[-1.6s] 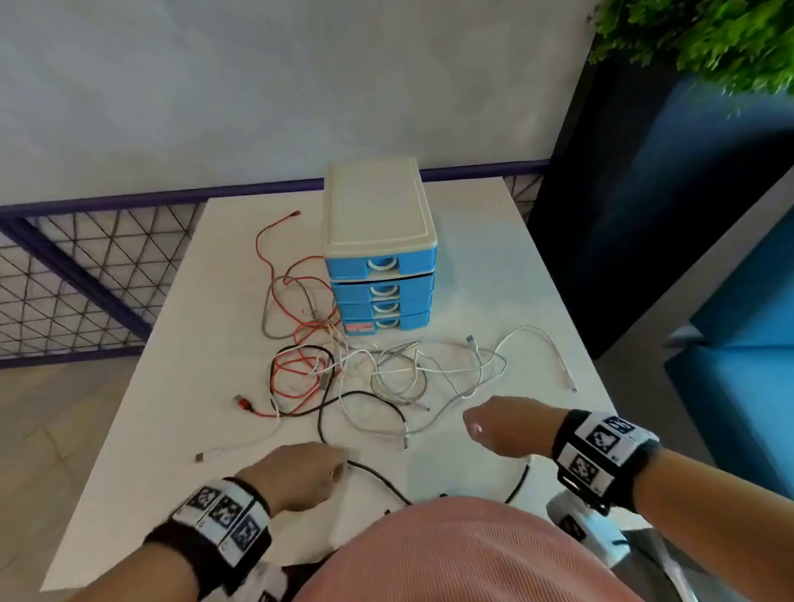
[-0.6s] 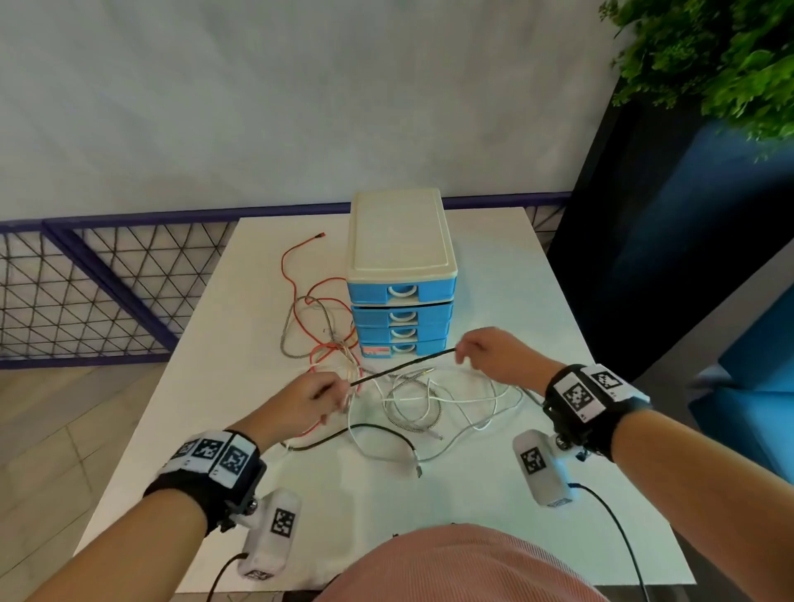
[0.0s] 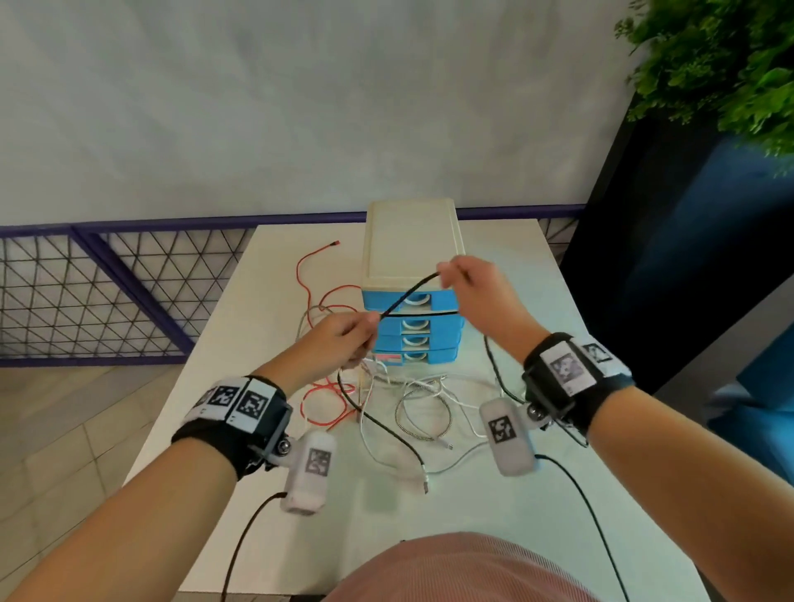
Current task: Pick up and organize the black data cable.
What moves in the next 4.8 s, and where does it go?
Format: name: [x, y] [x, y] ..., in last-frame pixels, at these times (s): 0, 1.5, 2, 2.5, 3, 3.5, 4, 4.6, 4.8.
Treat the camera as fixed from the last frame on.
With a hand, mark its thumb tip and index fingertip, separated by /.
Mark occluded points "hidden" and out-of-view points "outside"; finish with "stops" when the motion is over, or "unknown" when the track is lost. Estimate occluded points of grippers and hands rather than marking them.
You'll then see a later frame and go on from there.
black data cable: [403, 298] [462, 419] [474, 426] [470, 419] [446, 411] [431, 365] [446, 424] [415, 422] [436, 395]
grey braided cable: [416, 403] [416, 403] [416, 403] [420, 371] [419, 338] [470, 264] [420, 369] [404, 385] [450, 332]
left hand: [378, 311]/[374, 345] [405, 349]/[408, 351] [410, 440]/[435, 440] [412, 419]/[431, 420] [396, 282]/[401, 286] [353, 315]/[352, 346] [346, 238]/[379, 242] [447, 301]/[431, 323] [441, 348]/[420, 376]
right hand: [440, 263]/[442, 290] [431, 345]/[413, 341] [468, 309]/[447, 307] [483, 284]/[463, 291] [432, 277]/[425, 298] [528, 163]/[523, 197] [410, 285]/[426, 314] [432, 226]/[421, 249] [504, 173]/[489, 195]

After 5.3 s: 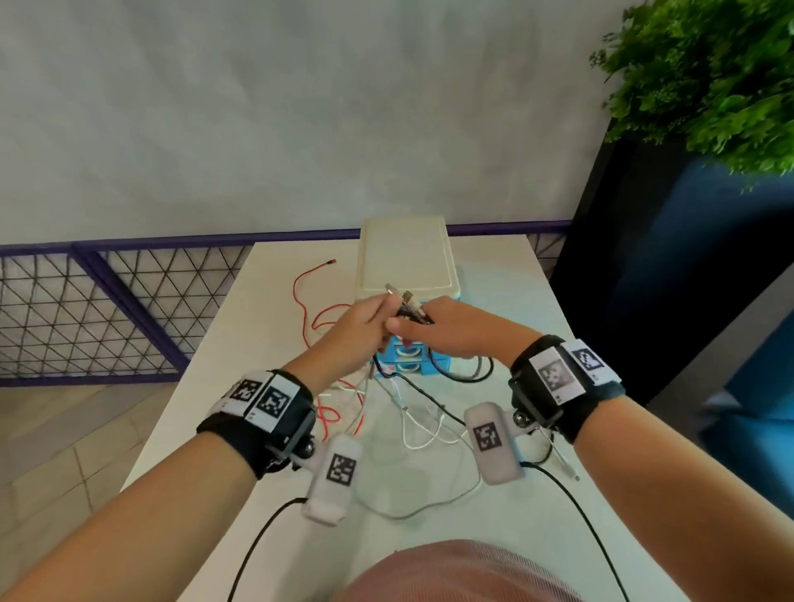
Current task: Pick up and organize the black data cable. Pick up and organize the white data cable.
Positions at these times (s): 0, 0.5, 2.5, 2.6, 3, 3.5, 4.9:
black data cable: [428, 395] [414, 307] [341, 348] [344, 346] [345, 350] [328, 331] [337, 347]
grey braided cable: [416, 341] [420, 280] [346, 370] [350, 368] [337, 367] [294, 374] [317, 370]
white data cable: [422, 506] [422, 506] hidden [407, 526] [404, 517] [408, 477] [439, 478]
left hand: [399, 296]/[408, 322] [386, 368]/[383, 391] unknown
right hand: [386, 321]/[416, 344] [541, 144]/[535, 180] [430, 285]/[422, 305] [425, 293]/[416, 311] [408, 308]/[414, 331] [417, 272]/[414, 283] [466, 238]/[455, 256]

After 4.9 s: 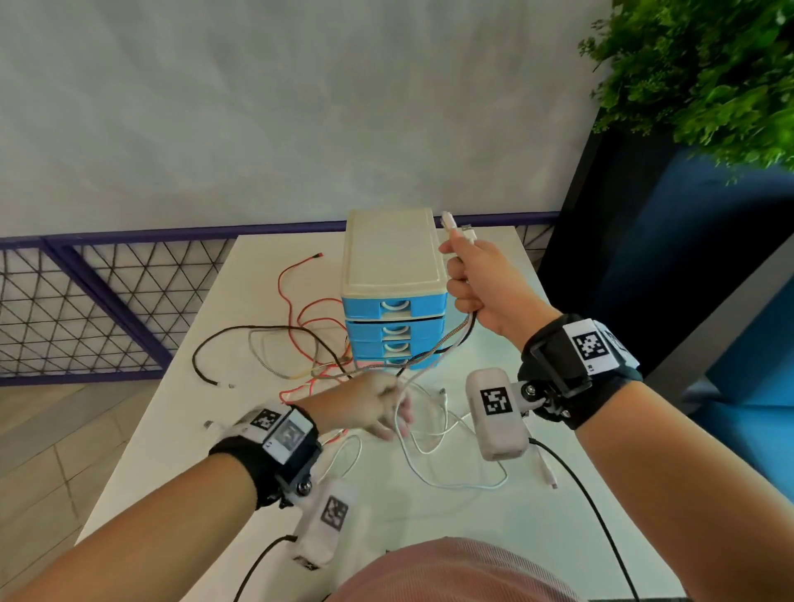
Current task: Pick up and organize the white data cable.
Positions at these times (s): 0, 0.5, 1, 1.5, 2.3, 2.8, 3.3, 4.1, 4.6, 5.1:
black data cable: [323, 345] [342, 333] [376, 347] [363, 398] [354, 368] [358, 384] [401, 327] [446, 372] [402, 211] [400, 220]
grey braided cable: [298, 376] [323, 364] [449, 320] [414, 333] [397, 310] [401, 343] [413, 311] [433, 357] [396, 230] [394, 240]
white data cable: [428, 478] [433, 452] [420, 434] [412, 445] [418, 417] [395, 451] [406, 477] [391, 390] [402, 217] [400, 227]
white data cable: [428, 434] [428, 415] [355, 360] [353, 345] [356, 337] [338, 415] [362, 370] [346, 381] [373, 258] [371, 268]
left hand: [400, 402]/[404, 407] [405, 451]/[415, 451] [349, 329]/[349, 344] [361, 278]/[366, 287] [338, 376]/[328, 397] [354, 348]/[336, 320] [408, 346]/[386, 363] [377, 294]/[379, 301] [324, 342]/[325, 352] [308, 376]/[293, 383]
right hand: [454, 233]/[443, 251] [459, 232]/[449, 251] [502, 192]/[487, 218] [407, 252]/[384, 259] [488, 146]/[476, 157] [430, 178]/[417, 197] [479, 167]/[466, 184] [364, 317]/[385, 317] [467, 161]/[472, 179] [473, 153]/[483, 167]

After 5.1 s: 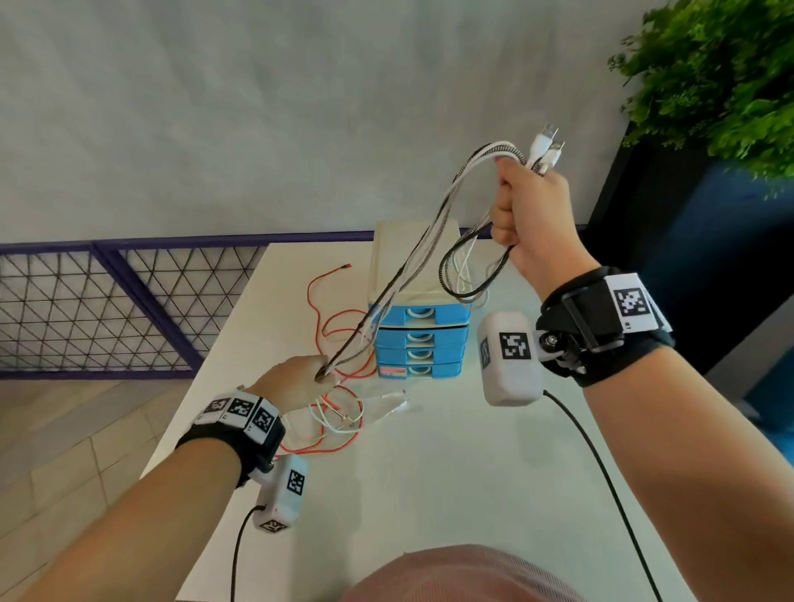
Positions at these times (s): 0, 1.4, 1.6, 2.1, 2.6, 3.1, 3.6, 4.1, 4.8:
black data cable: [428, 230] [418, 205] [430, 156] [378, 205] [365, 357] [380, 346] [367, 366] [378, 378] [391, 364]
grey braided cable: [422, 248] [430, 187] [437, 163] [389, 217] [359, 337] [369, 330] [338, 334] [311, 321] [366, 349]
white data cable: [428, 236] [424, 187] [431, 166] [386, 204] [378, 299] [398, 290] [402, 303] [414, 339] [408, 317]
white data cable: [403, 273] [399, 218] [406, 186] [382, 180] [354, 319] [372, 314] [382, 329] [390, 351] [384, 333]
white data cable: [335, 416] [335, 416] [335, 416] [335, 416] [335, 416] [398, 373] [401, 328] [366, 343] [356, 359]
left hand: [333, 378]/[319, 385] [403, 249]/[414, 257] [386, 228]/[386, 243] [251, 107]/[265, 100] [337, 403]/[303, 410] [372, 414]/[391, 397] [439, 398]/[422, 407] [406, 283]/[418, 296] [360, 373]/[359, 392]
right hand: [502, 166]/[512, 179] [478, 167]/[478, 193] [480, 168]/[483, 193] [475, 172]/[466, 193] [472, 212]/[466, 231] [477, 196]/[470, 214] [478, 221]/[476, 247] [446, 242]/[415, 256] [518, 163]/[503, 186]

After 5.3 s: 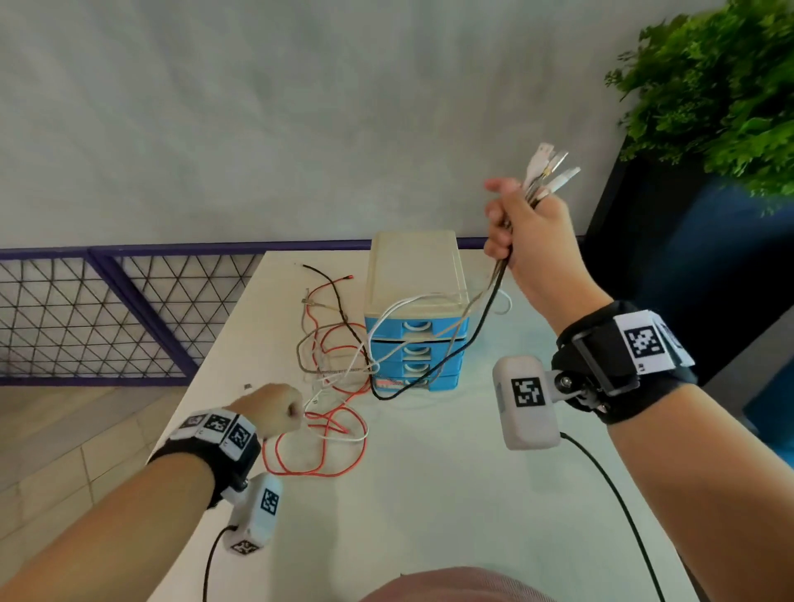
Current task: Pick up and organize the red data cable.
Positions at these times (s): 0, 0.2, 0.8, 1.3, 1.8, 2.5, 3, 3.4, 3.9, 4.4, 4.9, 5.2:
black data cable: [387, 397] [393, 406] [406, 436] [410, 429] [407, 423] [404, 431] [403, 433] [412, 429] [407, 413] [385, 393] [410, 363] [441, 329]
grey braided cable: [366, 370] [374, 369] [418, 406] [422, 406] [406, 396] [404, 403] [403, 402] [405, 390] [405, 369] [404, 385] [422, 347] [440, 324]
white data cable: [397, 304] [399, 305] [423, 300] [391, 334] [377, 346] [379, 371] [378, 371] [377, 372] [393, 376] [391, 376] [422, 347] [438, 322]
white data cable: [375, 333] [374, 335] [387, 375] [381, 359] [369, 378] [370, 397] [369, 396] [368, 397] [375, 396] [379, 386] [416, 352] [432, 326]
white data cable: [347, 379] [349, 390] [352, 395] [344, 392] [334, 398] [352, 417] [350, 415] [355, 417] [358, 417] [362, 398] [406, 358] [423, 328]
red data cable: [329, 416] [327, 422] [359, 395] [389, 341] [359, 404] [371, 423] [369, 421] [371, 411] [365, 404] [354, 398] [376, 381] [370, 368]
left hand: [296, 422]/[293, 425] [280, 487]/[294, 462] [377, 341]/[384, 350] [336, 330]/[349, 331] [406, 269]/[402, 277] [416, 306]/[427, 246] [409, 311]/[431, 241] [426, 289]/[410, 246] [432, 296]/[437, 319] [441, 308]/[435, 347] [432, 328]/[411, 379] [417, 326]/[404, 360]
right hand: [508, 183]/[489, 189] [482, 205]/[465, 223] [375, 367]/[396, 373] [414, 302]/[425, 328] [423, 250]/[397, 267] [401, 277]/[413, 307] [395, 287]/[407, 315] [408, 249]/[398, 280] [420, 231]/[405, 260] [463, 211]/[449, 236] [477, 207]/[467, 229] [470, 208]/[463, 232]

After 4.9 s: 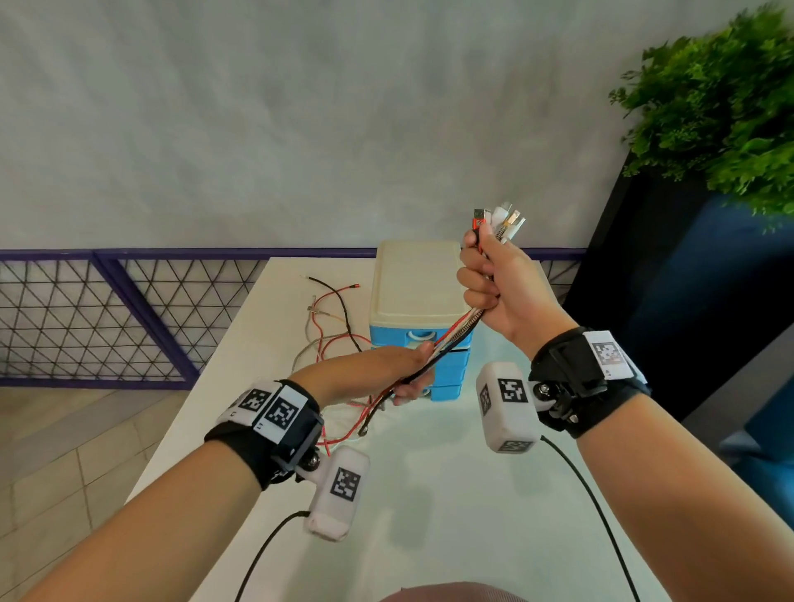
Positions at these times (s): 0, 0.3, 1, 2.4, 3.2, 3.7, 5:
black data cable: [416, 372] [447, 340] [447, 365] [436, 392] [460, 401] [458, 410] [443, 329]
grey braided cable: [428, 357] [447, 335] [447, 361] [455, 383] [464, 396] [465, 401] [446, 338]
white data cable: [428, 357] [444, 332] [443, 359] [430, 383] [447, 379] [452, 392] [443, 335]
white data cable: [422, 362] [438, 336] [440, 359] [430, 383] [447, 379] [452, 392] [443, 335]
white data cable: [416, 369] [432, 340] [434, 354] [417, 383] [396, 428] [396, 428] [437, 341]
red data cable: [385, 391] [379, 378] [366, 377] [361, 388] [360, 390] [359, 390] [350, 369]
left hand: [439, 339]/[417, 389] [423, 336]/[410, 370] [418, 315]/[397, 328] [422, 347]/[406, 347] [420, 329]/[395, 359] [416, 333]/[418, 353] [442, 340]/[432, 324]
right hand: [485, 220]/[475, 241] [477, 221]/[471, 244] [427, 299]/[426, 318] [416, 311]/[390, 340] [410, 324]/[407, 348] [409, 330]/[405, 355] [444, 280]/[418, 322]

